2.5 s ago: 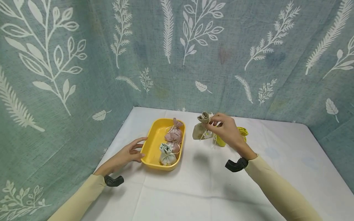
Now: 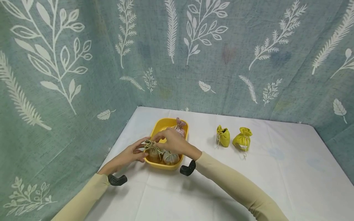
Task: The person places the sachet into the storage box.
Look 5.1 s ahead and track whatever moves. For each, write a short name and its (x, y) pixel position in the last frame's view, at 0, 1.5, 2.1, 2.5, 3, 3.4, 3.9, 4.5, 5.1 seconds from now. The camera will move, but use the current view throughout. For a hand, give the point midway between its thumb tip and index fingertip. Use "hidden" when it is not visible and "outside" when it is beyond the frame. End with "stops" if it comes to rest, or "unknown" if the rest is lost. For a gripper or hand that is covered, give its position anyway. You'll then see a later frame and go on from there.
wide yellow drawstring sachet: (242, 139) (242, 139) (242, 139) (242, 139) (242, 139) (242, 138) (242, 138) (243, 138) (236, 130)
right hand: (147, 143) (208, 132) (229, 136) (238, 137) (243, 136) (239, 137) (237, 135) (237, 134) (234, 130)

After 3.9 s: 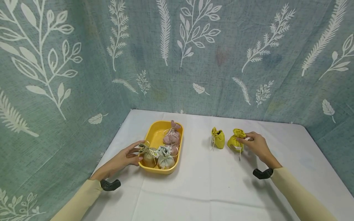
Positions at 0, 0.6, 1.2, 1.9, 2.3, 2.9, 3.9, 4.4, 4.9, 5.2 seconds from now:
wide yellow drawstring sachet: (236, 141) (237, 141) (233, 133) (229, 129) (225, 130) (212, 127) (191, 127) (182, 126) (170, 126) (162, 128)
right hand: (231, 136) (231, 135) (228, 132) (226, 129) (221, 129) (208, 126) (185, 125) (177, 126) (164, 124) (157, 127)

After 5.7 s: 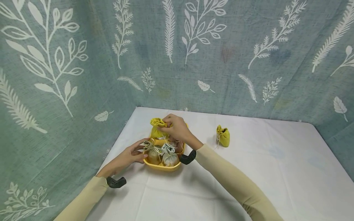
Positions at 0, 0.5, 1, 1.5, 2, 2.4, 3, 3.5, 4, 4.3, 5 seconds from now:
wide yellow drawstring sachet: (158, 129) (158, 136) stops
right hand: (152, 127) (152, 131) (164, 127) (185, 125) (201, 120) (209, 123) (215, 131) (215, 132) (214, 133) (215, 132) (212, 129)

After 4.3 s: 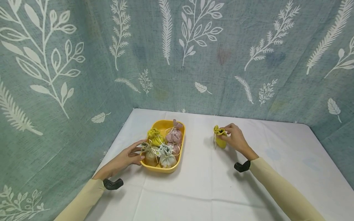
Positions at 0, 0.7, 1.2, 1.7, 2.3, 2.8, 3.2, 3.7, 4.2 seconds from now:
narrow yellow drawstring sachet: (220, 137) (216, 134) (209, 131) (202, 127) (190, 125) (180, 122) (173, 119) (165, 121) (159, 125)
right hand: (212, 133) (209, 130) (203, 127) (195, 123) (184, 121) (174, 118) (167, 115) (159, 117) (155, 120)

